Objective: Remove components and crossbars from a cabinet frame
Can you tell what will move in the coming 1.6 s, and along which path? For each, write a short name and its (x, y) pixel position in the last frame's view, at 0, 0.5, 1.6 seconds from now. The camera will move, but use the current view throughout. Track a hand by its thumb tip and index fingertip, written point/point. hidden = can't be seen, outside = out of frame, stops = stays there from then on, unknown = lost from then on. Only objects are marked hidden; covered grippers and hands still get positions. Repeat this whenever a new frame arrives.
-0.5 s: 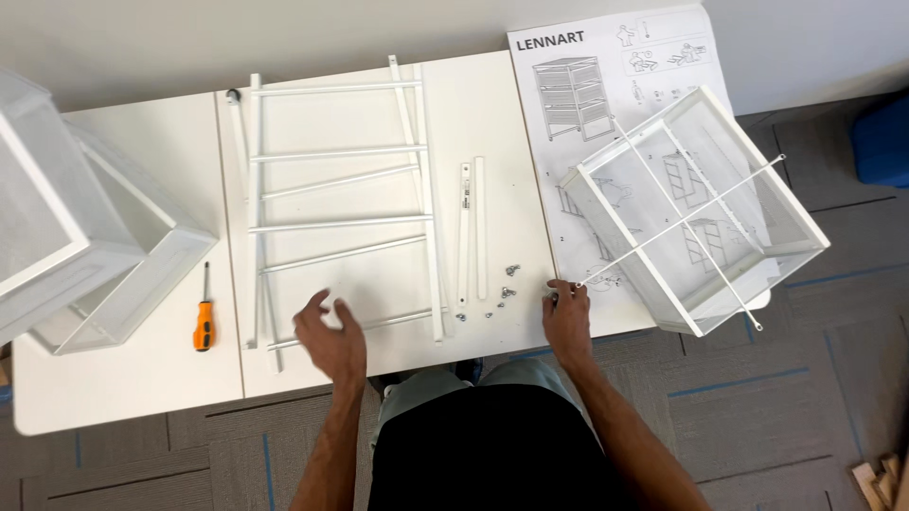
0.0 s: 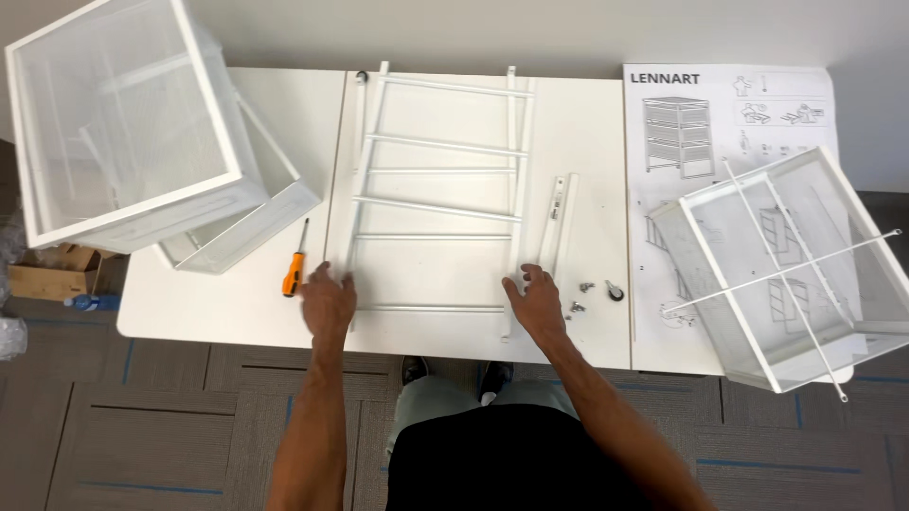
white mesh drawer: (781, 273) (781, 273) (770, 254)
white X-shaped cross brace: (783, 273) (783, 273) (764, 257)
left hand: (349, 280)/(329, 268) (355, 285)/(346, 270) (355, 323)/(327, 306)
right hand: (506, 280)/(523, 270) (506, 308)/(523, 284) (724, 334)/(733, 328)

